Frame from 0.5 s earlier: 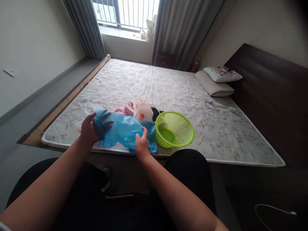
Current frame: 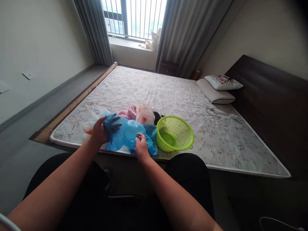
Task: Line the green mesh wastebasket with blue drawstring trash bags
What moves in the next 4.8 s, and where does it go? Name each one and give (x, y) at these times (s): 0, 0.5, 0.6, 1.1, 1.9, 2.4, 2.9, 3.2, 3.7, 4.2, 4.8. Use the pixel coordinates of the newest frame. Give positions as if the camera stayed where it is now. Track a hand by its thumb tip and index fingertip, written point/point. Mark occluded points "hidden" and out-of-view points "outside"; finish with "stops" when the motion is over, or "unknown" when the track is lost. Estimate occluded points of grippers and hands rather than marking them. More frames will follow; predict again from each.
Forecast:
left hand: (109, 116)/(116, 115) (114, 116)/(121, 115) (116, 116)/(123, 115) (117, 116)/(124, 116) (117, 116)/(124, 116) (118, 116)/(125, 114) (116, 117)/(122, 116) (115, 117)/(122, 116) (117, 117)/(123, 116) (119, 118)/(125, 118) (120, 119)/(126, 119)
right hand: (136, 138)/(136, 134) (134, 139)/(133, 138) (134, 139)/(132, 139) (131, 141)/(129, 142) (126, 145)/(124, 147) (130, 142)/(128, 142) (128, 145)/(126, 145) (126, 145)/(124, 146) stops

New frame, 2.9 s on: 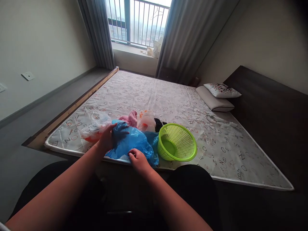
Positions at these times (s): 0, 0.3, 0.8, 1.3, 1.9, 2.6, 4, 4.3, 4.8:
left hand: (118, 124)/(124, 124) (117, 124)/(124, 123) (119, 125)/(126, 124) (121, 126)/(127, 125) (122, 126)/(128, 126) (123, 127)/(129, 128) (124, 128)/(130, 129) (124, 128)/(130, 128) (131, 137)/(132, 138)
right hand: (129, 154)/(127, 154) (127, 155)/(125, 156) (127, 156)/(125, 157) (127, 156)/(125, 157) (127, 157)/(125, 158) (127, 158)/(125, 158) (126, 159)/(124, 161) (126, 159)/(123, 160) (134, 147)/(137, 142)

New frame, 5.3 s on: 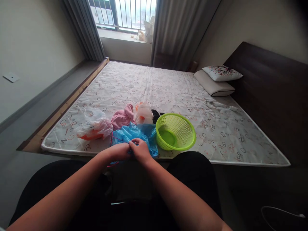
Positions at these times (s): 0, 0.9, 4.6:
blue drawstring trash bag: (130, 137) (123, 153) (127, 125)
left hand: (133, 155)/(133, 153) (109, 150)/(109, 144) (117, 153)/(120, 149)
right hand: (130, 142)/(130, 142) (135, 143)/(136, 145) (135, 144)/(136, 135)

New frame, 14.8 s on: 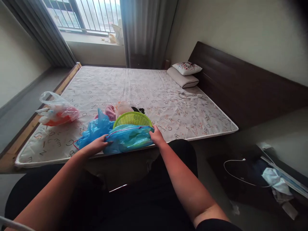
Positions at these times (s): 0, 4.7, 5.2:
blue drawstring trash bag: (129, 138) (112, 163) (126, 147)
green mesh wastebasket: (133, 125) (112, 165) (126, 147)
right hand: (149, 131)/(151, 126) (127, 146)/(123, 141) (141, 134)/(138, 133)

